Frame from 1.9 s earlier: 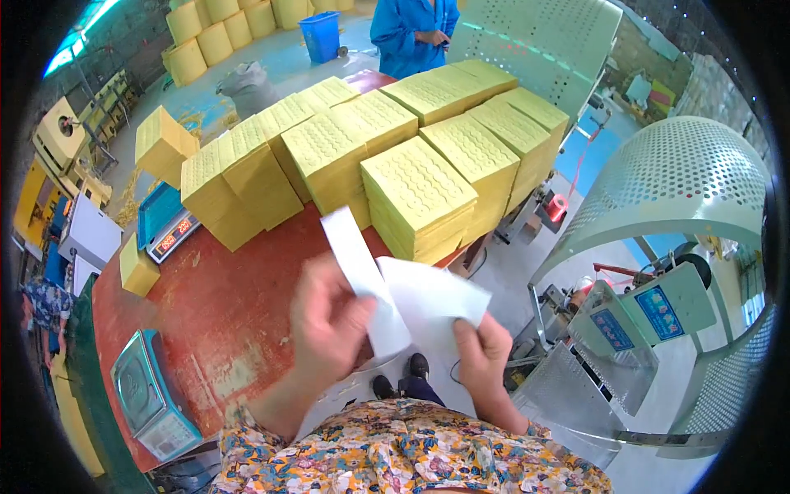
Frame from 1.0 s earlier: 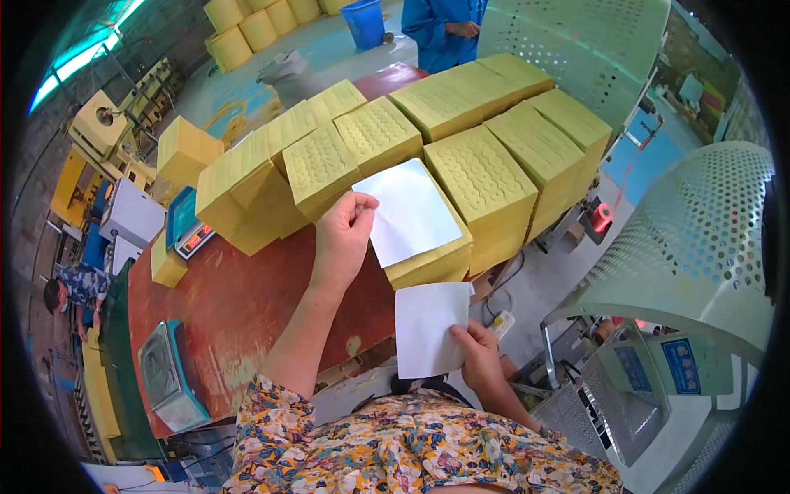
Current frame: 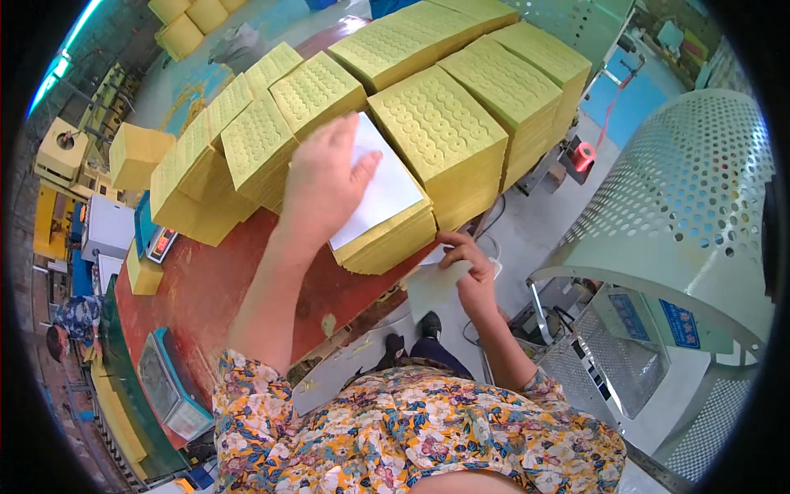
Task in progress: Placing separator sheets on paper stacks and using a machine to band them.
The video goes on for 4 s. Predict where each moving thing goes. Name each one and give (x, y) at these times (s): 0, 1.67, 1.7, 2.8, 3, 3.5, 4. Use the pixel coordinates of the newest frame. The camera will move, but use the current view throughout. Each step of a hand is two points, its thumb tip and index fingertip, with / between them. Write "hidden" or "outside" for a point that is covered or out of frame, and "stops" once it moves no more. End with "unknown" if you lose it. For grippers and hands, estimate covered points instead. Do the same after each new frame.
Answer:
stack of yellow paper: (383, 222) (463, 392) (478, 399) (559, 428) stops
white separator sheet: (374, 188) (415, 367) (438, 372) (561, 398) hidden hidden hidden
white separator sheet: (437, 284) (506, 441) (515, 449) (590, 435) (599, 433) (595, 436) hidden
left hand: (371, 151)/(353, 117) (417, 382)/(428, 345) (436, 387)/(448, 353) (557, 411)/(554, 401) (556, 408)/(555, 402) (556, 411)/(554, 408) (555, 408)/(557, 410)
right hand: (450, 267)/(447, 268) (511, 438)/(507, 434) (520, 444)/(517, 440) (584, 444)/(596, 430) (583, 440)/(587, 432) stops

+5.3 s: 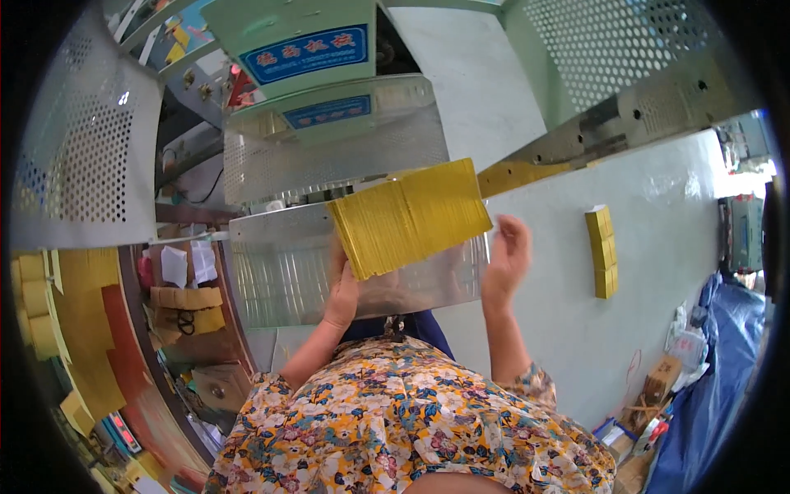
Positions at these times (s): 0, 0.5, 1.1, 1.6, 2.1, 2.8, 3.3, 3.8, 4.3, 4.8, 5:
stack of yellow paper: (410, 216) (408, 218) (415, 213) (402, 211) (384, 242) (391, 239) (387, 186) (385, 182) (391, 179) stops
left hand: (349, 257)/(352, 239) (347, 259)/(348, 238) (346, 259)/(352, 243) (339, 258)/(342, 241) (308, 247)/(332, 249) (322, 244)/(343, 228) (320, 181)/(343, 175) (324, 191)/(332, 173) (336, 187)/(348, 176) (346, 181)/(361, 171) (344, 181)/(360, 171)
right hand: (496, 234)/(495, 220) (367, 243)/(359, 173) (382, 253)/(374, 216) (451, 244)/(459, 217) (439, 223)/(442, 218) (452, 219)/(445, 198) (440, 177)/(435, 155) stops

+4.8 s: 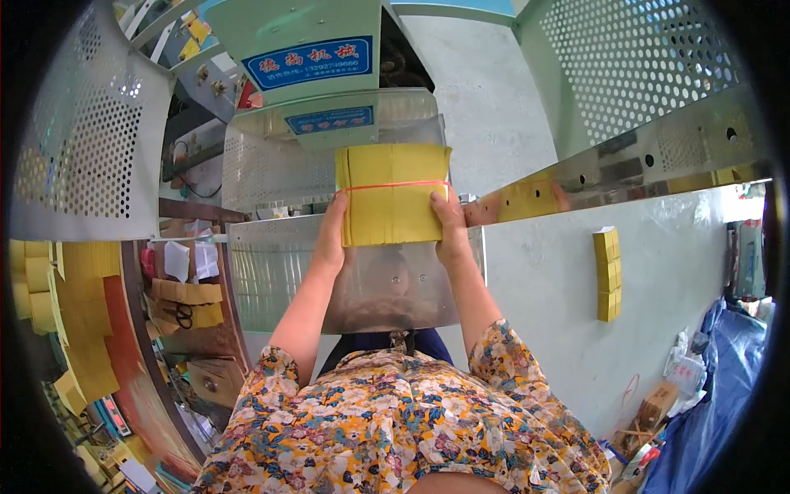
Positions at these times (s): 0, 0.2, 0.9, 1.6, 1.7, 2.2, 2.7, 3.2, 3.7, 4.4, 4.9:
stack of yellow paper: (394, 194) (390, 194) (361, 212) (361, 210) (361, 209) (406, 322) (569, 350) (612, 330) (628, 341) (610, 345) (600, 335)
left hand: (340, 196)/(357, 186) (338, 197)/(356, 185) (315, 237)/(307, 230) (289, 216)/(304, 215) (302, 211)/(318, 208) (372, 315)/(384, 307) (597, 321)/(590, 324) (641, 294)/(629, 304) (658, 315)/(648, 318) (626, 335)/(622, 325) (618, 328)/(614, 318)
right hand: (434, 196)/(432, 178) (432, 195)/(429, 176) (425, 198)/(419, 184) (415, 186)/(407, 182) (414, 188)/(407, 182) (475, 306)/(471, 294) (598, 362)/(594, 352) (629, 346)/(625, 341) (633, 360)/(633, 354) (618, 355)/(616, 351) (609, 345)/(604, 346)

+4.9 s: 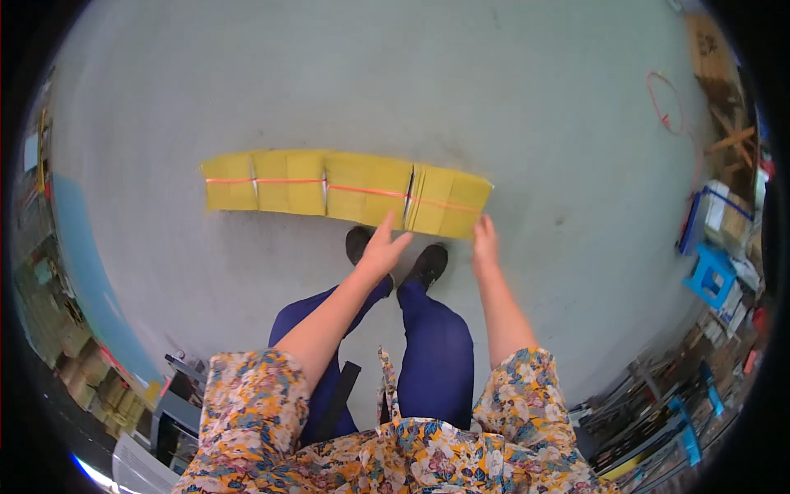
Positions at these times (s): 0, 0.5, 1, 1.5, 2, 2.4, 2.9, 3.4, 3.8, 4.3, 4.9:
small bunch of white separator sheets: hidden hidden hidden hidden hidden hidden hidden (256, 464) (256, 468) (258, 467) (253, 480)
left hand: (409, 237)/(392, 211) (318, 443)/(321, 422) (375, 489)/(377, 478) outside outside outside outside/(276, 490) (263, 468)/(263, 466) (260, 468)/(261, 466) (262, 469)/(262, 467) (259, 483)/(259, 481)
right hand: (473, 222)/(473, 215) (330, 421)/(325, 411) (339, 470)/(344, 458) outside outside outside (263, 471)/(261, 465) (260, 465)/(258, 462) (263, 472)/(261, 471) (261, 469)/(260, 467) (257, 482)/(257, 480)

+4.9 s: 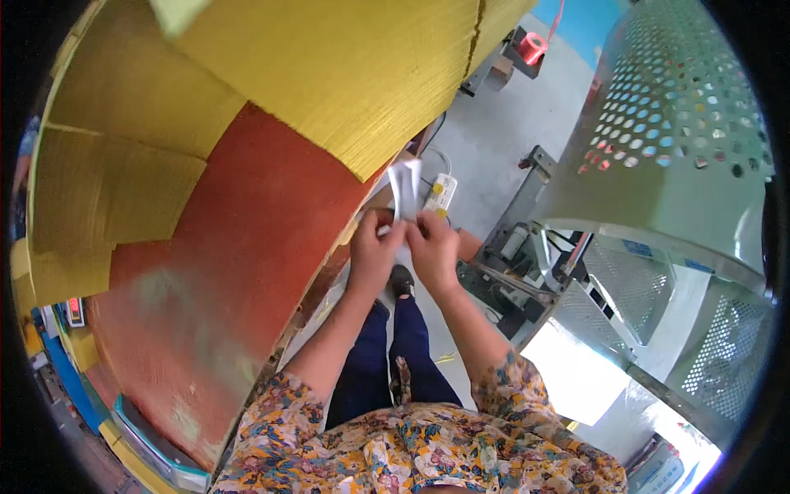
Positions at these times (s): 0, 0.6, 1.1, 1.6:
small bunch of white separator sheets: (405, 190) (185, 413) (185, 360) (186, 353)
left hand: (394, 222)/(390, 218) (191, 458)/(154, 433) (188, 368)/(178, 358) (191, 363)/(197, 356)
right hand: (405, 222)/(412, 226) (230, 435)/(206, 414) (190, 351)/(195, 356) (203, 355)/(199, 337)

